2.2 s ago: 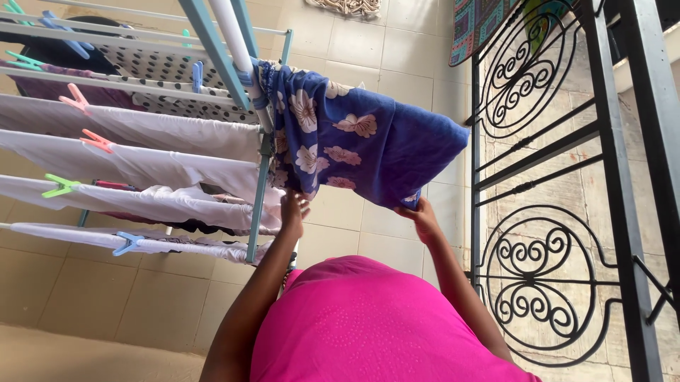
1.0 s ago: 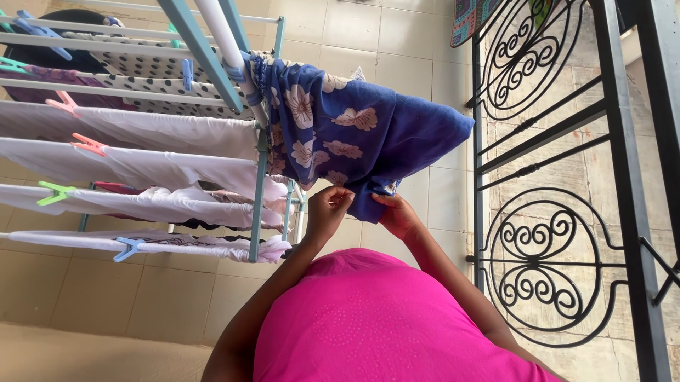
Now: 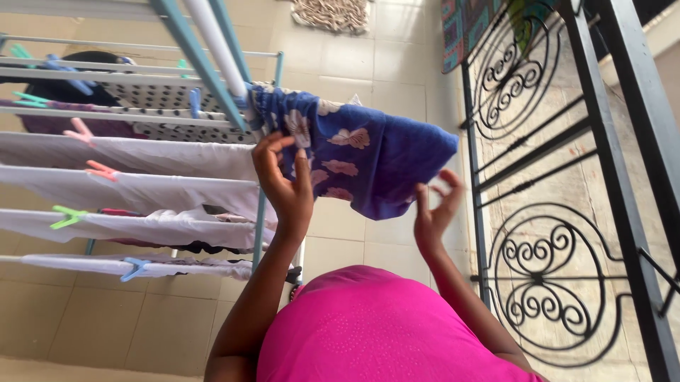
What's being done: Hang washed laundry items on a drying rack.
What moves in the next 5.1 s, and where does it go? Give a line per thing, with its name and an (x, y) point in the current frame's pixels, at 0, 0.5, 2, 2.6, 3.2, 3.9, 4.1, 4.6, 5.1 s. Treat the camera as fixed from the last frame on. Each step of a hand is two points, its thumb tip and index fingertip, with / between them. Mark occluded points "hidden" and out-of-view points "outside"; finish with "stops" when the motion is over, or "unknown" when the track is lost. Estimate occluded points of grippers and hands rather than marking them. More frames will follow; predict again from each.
blue floral cloth: (361, 154) (318, 139) (335, 129) (334, 131) (347, 127) (348, 127) (352, 124) (350, 120) (344, 123)
left hand: (303, 152)/(291, 140) (272, 103)/(264, 98) (271, 109)/(255, 107) (277, 116)/(275, 113) (286, 144)/(281, 135) (326, 175)/(286, 164) (320, 177)/(293, 160) (311, 172)/(287, 155) (312, 175)/(281, 159)
right hand: (416, 185)/(437, 172) (341, 109)/(348, 104) (303, 89)/(283, 65) (273, 72)/(272, 70) (271, 90)/(265, 62) (414, 115)/(410, 110) (432, 121)/(433, 118) (438, 120)/(440, 120) (425, 96)/(426, 88)

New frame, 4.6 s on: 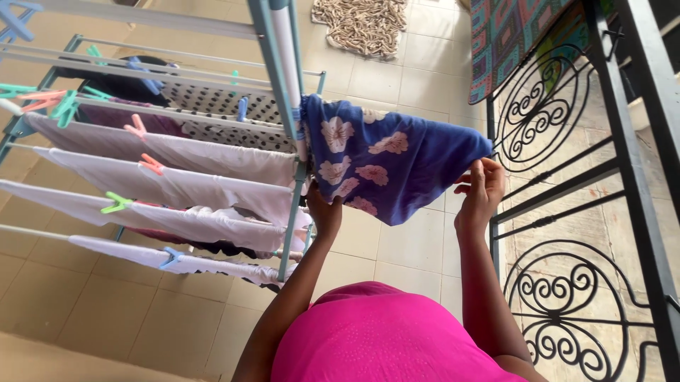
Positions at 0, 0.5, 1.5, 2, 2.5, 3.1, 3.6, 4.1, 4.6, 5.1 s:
blue floral cloth: (391, 155) (386, 157) (392, 150) (386, 144) (391, 150) (404, 144) (422, 159) stops
left hand: (338, 196)/(316, 177) (340, 200)/(311, 181) (344, 198)/(313, 190) (344, 196)/(319, 189) (346, 197)/(324, 188) (355, 198)/(339, 191) (285, 271)/(277, 264) (180, 368)/(177, 359) outside outside
right hand: (478, 163)/(480, 163) (472, 141)/(473, 134) (464, 135)/(478, 125) (461, 139)/(472, 133) (467, 155)/(471, 150) (498, 161)/(507, 160) (404, 190)/(408, 186) (297, 265)/(294, 261) (202, 312)/(200, 308) (153, 232)/(147, 226)

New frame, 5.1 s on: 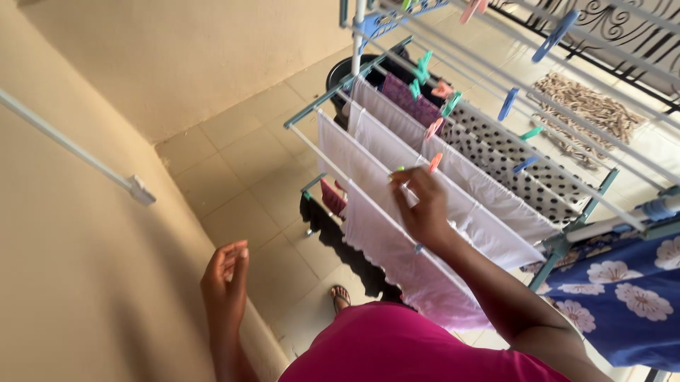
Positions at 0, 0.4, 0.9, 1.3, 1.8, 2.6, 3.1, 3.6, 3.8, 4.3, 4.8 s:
blue floral cloth: (622, 297) (622, 297) (622, 297) (622, 297) (622, 297) (622, 297) (658, 314) (668, 319) (671, 319) outside outside
blue clothespin: (555, 37) (555, 37) (528, 9) (495, 88) (426, 256) outside outside outside outside outside outside
left hand: (242, 251)/(242, 245) (267, 217)/(264, 214) (302, 199)/(299, 194) (327, 234)/(326, 225) (394, 251)/(396, 237) outside outside outside outside outside outside
right hand: (392, 187)/(392, 180) (533, 57)/(555, 40) (492, 52)/(496, 42) (463, 115)/(464, 106) (415, 265)/(421, 236) outside outside outside outside outside outside

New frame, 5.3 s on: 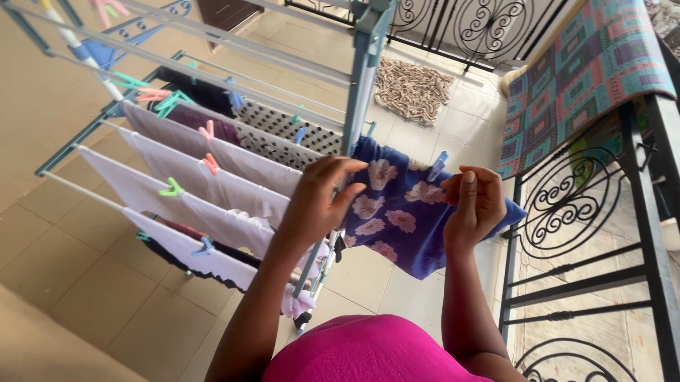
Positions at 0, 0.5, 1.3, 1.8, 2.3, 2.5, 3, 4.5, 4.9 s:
left hand: (365, 189)/(362, 169) (132, 251)/(125, 244) outside outside outside outside outside (117, 50)/(119, 51) (142, 65)/(145, 66)
right hand: (472, 172)/(463, 170) (326, 183)/(321, 183) outside outside outside outside outside/(3, 98) (160, 78)/(168, 81) (193, 115)/(200, 116)

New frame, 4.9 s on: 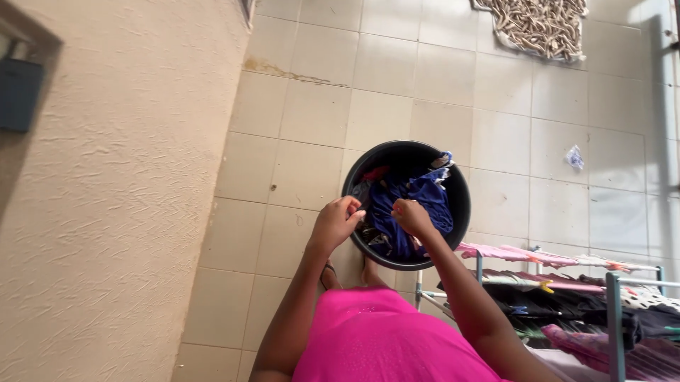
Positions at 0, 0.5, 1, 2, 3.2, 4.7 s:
navy floral garment: (412, 207) (422, 197) (419, 194) (420, 199) (403, 190) (418, 200)
small pale pink garment: hidden hidden hidden hidden (402, 179) (379, 164)
left hand: (364, 213)/(358, 206) (373, 210)/(367, 206) (375, 215)/(368, 213) (370, 216)/(363, 215) (366, 209)/(361, 210) (367, 159)/(387, 172)
right hand: (392, 213)/(396, 209) (391, 217)/(398, 188) (416, 211)/(423, 189) (398, 201)/(403, 191) (411, 180)/(409, 182) (401, 155)/(389, 163)

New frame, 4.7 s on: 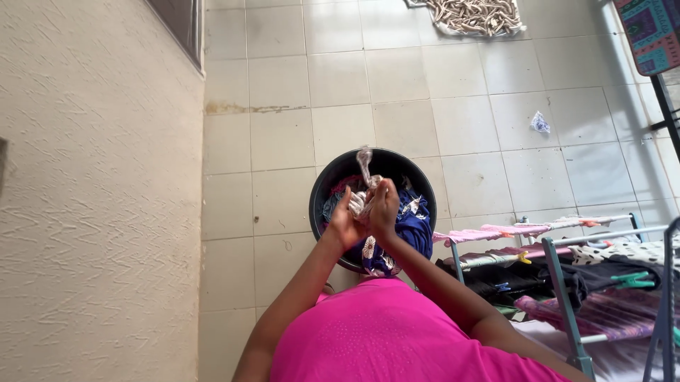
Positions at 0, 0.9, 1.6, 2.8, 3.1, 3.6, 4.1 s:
small pale pink garment: (362, 193) (382, 198) (380, 179) (377, 156) (376, 158) (399, 183) (387, 176)
left hand: (349, 190)/(373, 198) (387, 199)/(393, 199) (398, 190)/(389, 185) (349, 165)/(349, 149) (331, 168)/(322, 158) (402, 166)/(396, 151) (375, 146)/(382, 150)
right hand: (382, 181)/(372, 190) (399, 166)/(368, 175) (371, 137)/(359, 144) (426, 141)/(424, 139) (424, 134)/(427, 133) (397, 143)/(402, 144) (414, 142)/(410, 146)

